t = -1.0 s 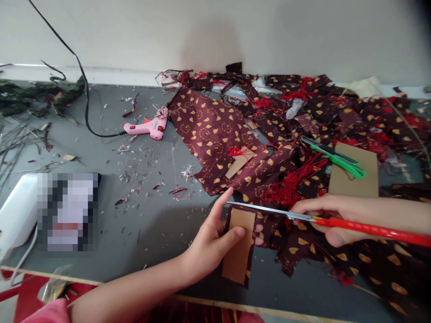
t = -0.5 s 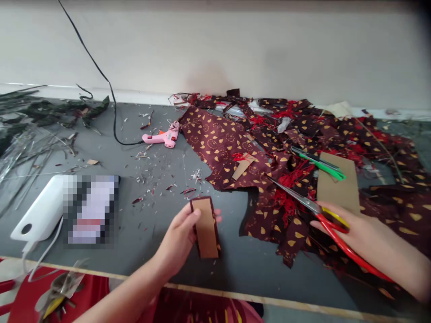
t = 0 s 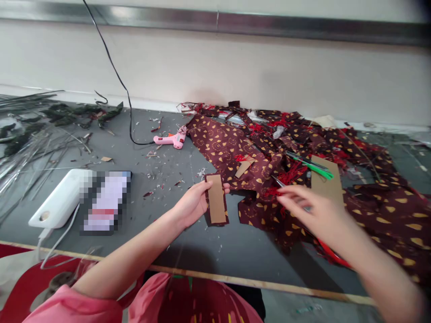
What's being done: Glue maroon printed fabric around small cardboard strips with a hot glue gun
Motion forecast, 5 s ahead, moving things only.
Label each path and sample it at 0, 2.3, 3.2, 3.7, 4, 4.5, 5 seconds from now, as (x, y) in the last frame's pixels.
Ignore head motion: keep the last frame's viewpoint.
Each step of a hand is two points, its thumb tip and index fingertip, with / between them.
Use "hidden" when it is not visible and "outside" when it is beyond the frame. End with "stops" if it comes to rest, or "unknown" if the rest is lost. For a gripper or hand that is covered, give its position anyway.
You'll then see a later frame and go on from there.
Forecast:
fabric-backed cardboard strip: (216, 199) (239, 213) stops
red and yellow scissors: (325, 246) (325, 246) (325, 246) (325, 246) (325, 246) (325, 246) (292, 179)
pink hot glue gun: (173, 139) (98, 114) (137, 132) (177, 159) (185, 160) (221, 143) (194, 139)
maroon printed fabric sheet: (259, 170) (257, 168) (253, 160) (265, 166) (265, 166) (265, 166) (259, 160)
large cardboard rectangle: (327, 184) (327, 184) (327, 184) (327, 184) (327, 184) (327, 184) (306, 158)
green utility knife: (315, 169) (315, 169) (315, 169) (315, 169) (315, 169) (315, 169) (307, 149)
left hand: (213, 183)/(224, 182) (108, 116)/(108, 117) (154, 143)/(151, 135) (181, 167)/(179, 161) (189, 167)/(186, 164) (216, 149)/(217, 141) (193, 148)/(188, 141)
right hand: (277, 197)/(275, 194) (244, 187)/(243, 171) (216, 138)/(216, 127) (226, 217)/(230, 191) (217, 229)/(217, 197) (323, 218)/(319, 203) (303, 188)/(302, 177)

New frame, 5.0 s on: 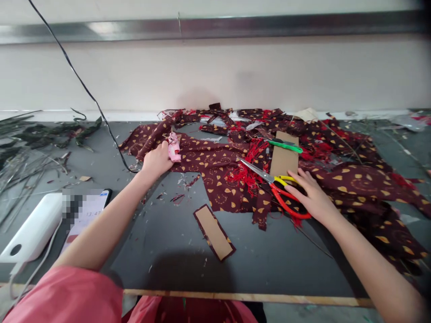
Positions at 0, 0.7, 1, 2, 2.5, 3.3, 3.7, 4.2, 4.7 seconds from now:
fabric-backed cardboard strip: (214, 232) (214, 232) (214, 232) (197, 232) (202, 233) (215, 154) (213, 162) (210, 176) (206, 173)
red and yellow scissors: (272, 180) (287, 190) stops
pink hot glue gun: (174, 148) (201, 155) (201, 154) (166, 173) (151, 176) (170, 191) (163, 184) (173, 189) (173, 193)
maroon printed fabric sheet: (232, 166) (222, 167) stops
left hand: (173, 157)/(169, 151) (196, 162)/(195, 156) (197, 162)/(195, 155) (175, 178)/(175, 172) (163, 180)/(162, 179) (174, 194)/(173, 190) (172, 189)/(171, 186) (176, 199)/(171, 196) (178, 202)/(172, 199)
right hand: (287, 187)/(287, 174) (209, 248)/(208, 214) (190, 246)/(202, 212) (208, 250)/(213, 235) (223, 227)/(211, 216) (217, 155)/(213, 154) unknown

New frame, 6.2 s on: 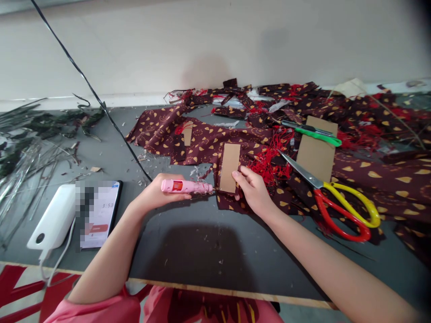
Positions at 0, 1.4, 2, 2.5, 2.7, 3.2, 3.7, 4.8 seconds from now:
fabric-backed cardboard strip: (230, 168) (226, 171) (226, 172) (225, 173) stops

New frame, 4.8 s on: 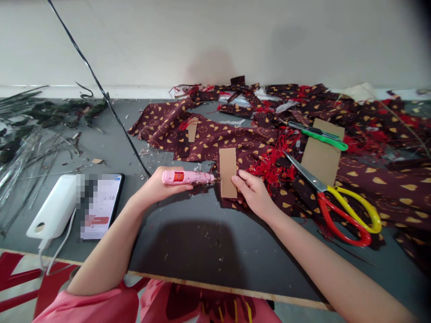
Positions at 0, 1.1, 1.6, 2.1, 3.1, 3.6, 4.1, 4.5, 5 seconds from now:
pink hot glue gun: (187, 178) (186, 175) (186, 175) (184, 174) (184, 172) (184, 174) (184, 173) (182, 171) (181, 169)
left hand: (193, 188)/(179, 186) (192, 186)/(181, 186) (191, 185)/(184, 185) (191, 183)/(186, 181) (189, 182)/(185, 179) (190, 183)/(185, 181) (190, 182)/(184, 180) (189, 180)/(186, 176) (188, 178)/(189, 171)

